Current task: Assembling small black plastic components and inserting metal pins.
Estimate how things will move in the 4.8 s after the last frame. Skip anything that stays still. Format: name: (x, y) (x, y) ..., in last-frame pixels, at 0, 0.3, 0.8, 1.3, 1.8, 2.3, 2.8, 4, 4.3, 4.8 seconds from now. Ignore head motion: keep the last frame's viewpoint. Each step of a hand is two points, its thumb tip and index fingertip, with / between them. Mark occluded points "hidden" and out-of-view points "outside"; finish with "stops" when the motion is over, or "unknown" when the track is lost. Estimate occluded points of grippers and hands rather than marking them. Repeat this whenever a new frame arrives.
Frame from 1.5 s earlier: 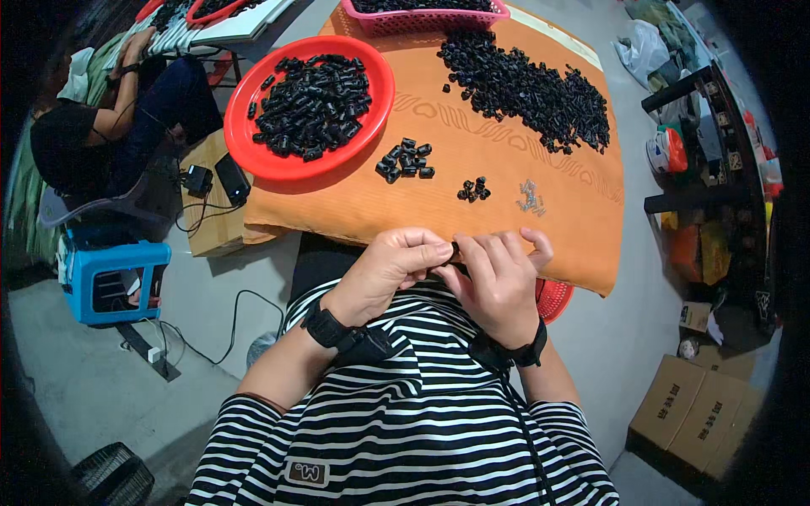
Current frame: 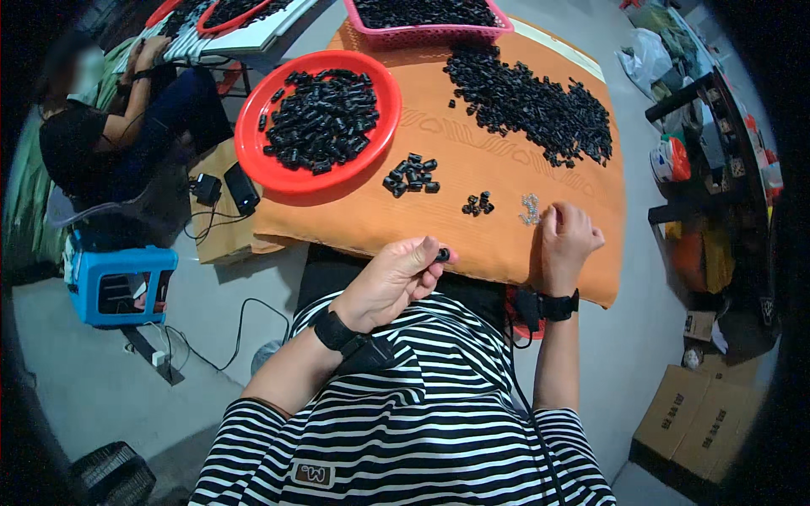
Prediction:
black plastic barrel: (442, 256) (414, 246) hidden hidden hidden hidden hidden hidden hidden hidden
small black plastic plunger: hidden hidden hidden hidden hidden hidden hidden (485, 205) (489, 214) (460, 231)
left hand: (428, 237)/(449, 257) (433, 241)/(447, 241) (323, 98)/(302, 96) (336, 118)/(303, 96) (414, 182)/(414, 165) (439, 202)/(434, 194) (445, 230)/(456, 227) (446, 233)/(456, 234) stops
right hand: (554, 209)/(556, 208) (562, 215)/(566, 203) (562, 216)/(566, 203) (559, 215)/(565, 204) (558, 216)/(563, 205) (560, 215)/(565, 207) (512, 227)/(512, 214) (493, 211)/(495, 202) (490, 219)/(495, 212) (462, 236)/(465, 226)

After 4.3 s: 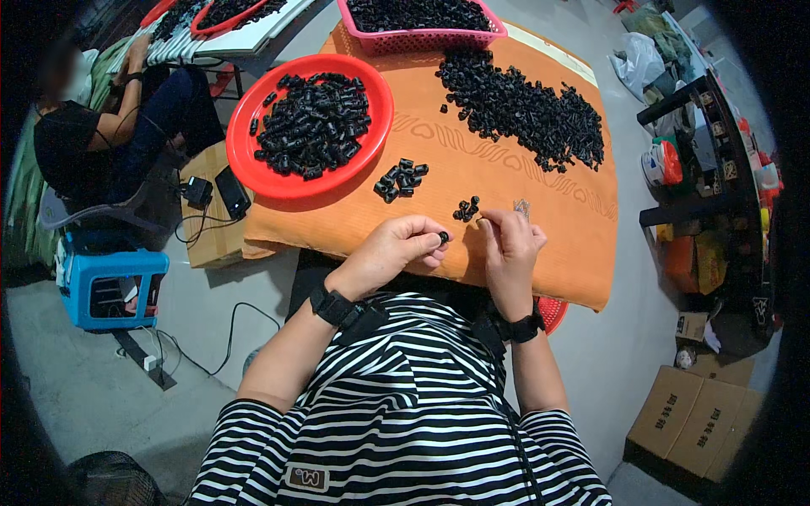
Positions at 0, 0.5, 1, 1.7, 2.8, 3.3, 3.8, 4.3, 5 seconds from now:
black plastic barrel: (443, 237) (446, 239) (452, 245) (453, 257) (456, 257) (452, 257) (455, 263) (446, 243) hidden
small black plastic plunger: (481, 219) (452, 236) (457, 239) hidden hidden (457, 249) (458, 254) (449, 236) hidden
left hand: (437, 237)/(448, 237) (440, 238)/(448, 239) (445, 243)/(454, 247) (449, 242)/(457, 254) (449, 240)/(457, 257) (446, 242)/(454, 268) (453, 251)/(463, 275) (439, 233)/(459, 234) (405, 209)/(408, 213)
right hand: (482, 223)/(487, 217) (454, 241)/(457, 232) (464, 251)/(461, 233) (444, 268)/(460, 239) (443, 265)/(463, 245) (448, 268)/(464, 246) (445, 281)/(463, 255) (509, 226)/(518, 199) (524, 212)/(522, 202)

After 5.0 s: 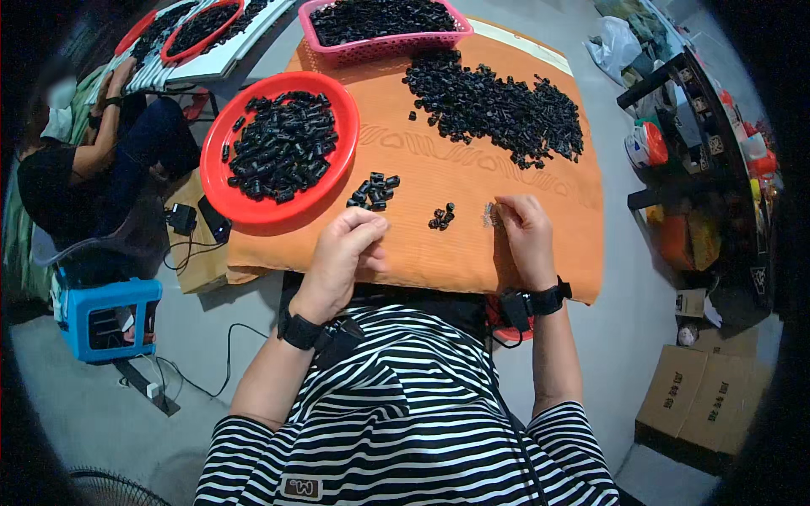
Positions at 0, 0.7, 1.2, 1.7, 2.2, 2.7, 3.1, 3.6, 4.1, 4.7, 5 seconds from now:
black plastic barrel: hidden hidden (375, 215) (374, 221) (417, 261) (431, 264) (432, 265) (431, 266) (435, 272) (432, 266) (430, 263)
small black plastic plunger: hidden hidden hidden hidden hidden hidden hidden (431, 225) (431, 224) (449, 248) (434, 255)
small metal spring: hidden hidden hidden hidden (499, 218) (469, 237) (438, 258) hidden hidden hidden hidden
left hand: (380, 223)/(384, 227) (373, 218)/(360, 205) (380, 223)/(365, 213) (380, 227)/(363, 223) (416, 262)/(409, 258) (423, 266)/(437, 259) (428, 270)/(438, 259) (426, 270)/(433, 263) (432, 276)/(438, 266) (430, 272)/(435, 263) (428, 271)/(431, 259)
right hand: (504, 213)/(502, 202) (526, 206)/(529, 198) (497, 207)/(500, 203) (499, 205)/(503, 203) (503, 221)/(504, 217) (478, 241)/(480, 233) (446, 266)/(446, 256) (442, 270)/(438, 260) (441, 242)/(436, 220) (451, 256)/(451, 241) (443, 266)/(439, 249)

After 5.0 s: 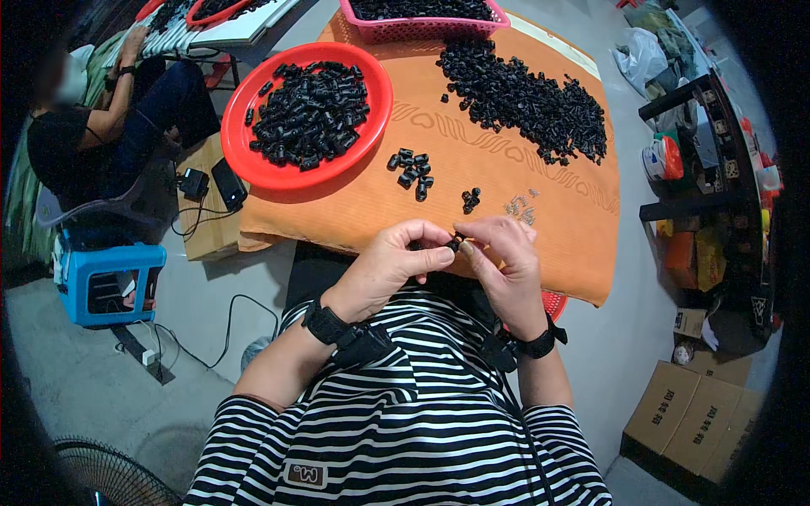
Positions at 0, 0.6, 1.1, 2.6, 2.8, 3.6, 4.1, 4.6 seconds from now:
black plastic barrel: (452, 245) (452, 245) (454, 245) (448, 251) (441, 258) (441, 249) (434, 245) (431, 238)
small black plastic plunger: (459, 237) (459, 238) (458, 241) (452, 241) (450, 241) (445, 242) stops
left hand: (450, 253)/(452, 242) (449, 253)/(453, 243) (451, 251)/(453, 248) (442, 239)/(448, 258) (437, 243)/(439, 263) (433, 240)/(441, 252) (427, 227)/(449, 240) (410, 211)/(443, 242)
right hand: (465, 249)/(463, 231) (463, 249)/(462, 235) (464, 249)/(462, 238) (443, 266)/(459, 236) (440, 270)/(452, 244) (529, 210)/(534, 200) (530, 206)/(534, 210) (554, 206)/(555, 205)

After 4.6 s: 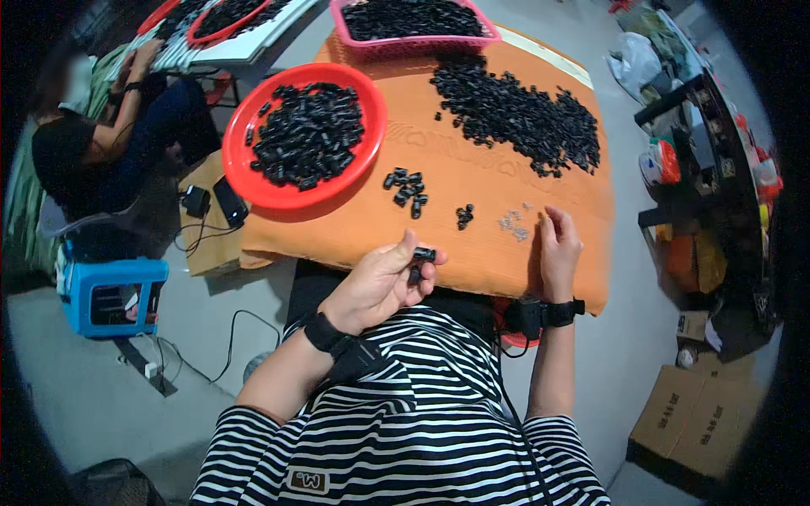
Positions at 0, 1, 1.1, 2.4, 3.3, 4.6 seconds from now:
small metal spring: hidden hidden hidden hidden (469, 243) (453, 250)
left hand: (403, 229)/(436, 258) (328, 133)/(317, 113) (351, 145)/(345, 126) (430, 200)/(428, 193) (445, 246)/(460, 253) (443, 249)/(455, 258)
right hand: (546, 217)/(547, 215) (542, 220)/(540, 223) (543, 219)/(541, 222) (537, 220)/(538, 222) (478, 248)/(481, 239) (460, 263)/(455, 248)

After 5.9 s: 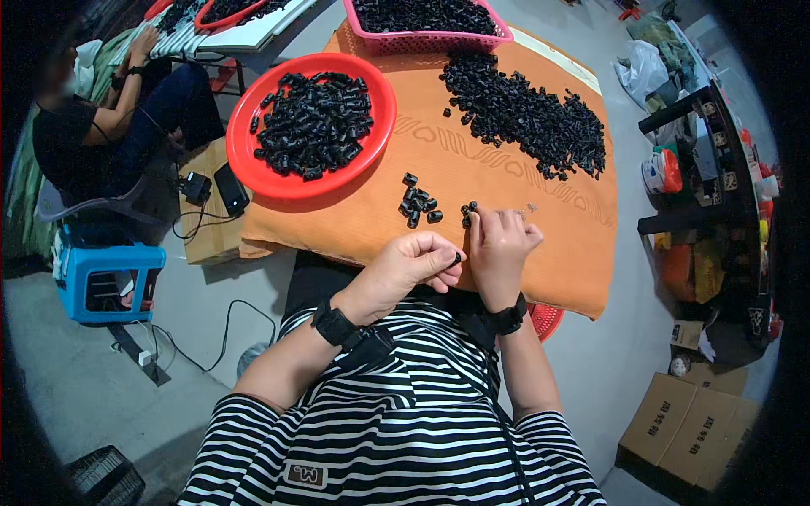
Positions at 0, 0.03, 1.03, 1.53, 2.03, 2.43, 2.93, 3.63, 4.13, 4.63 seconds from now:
small black plastic plunger: (472, 211) (472, 211) (460, 248) (459, 248) (458, 249) (458, 250) (456, 253) stops
left hand: (450, 249)/(459, 256) (450, 249)/(459, 257) (448, 244)/(459, 257) (448, 246)/(459, 258) (446, 245)/(456, 257) (447, 245)/(457, 263) (445, 250)/(455, 272) (445, 251)/(455, 277) (440, 246)/(457, 267) (439, 246)/(456, 268)
right hand: (478, 216)/(480, 214) (477, 217)/(479, 214) (459, 262)/(472, 248) (450, 276)/(463, 251) (442, 271)/(463, 248) (447, 267)/(465, 246) (443, 279)/(461, 258) (443, 277)/(460, 252) (444, 274)/(466, 243) (442, 279)/(461, 248)

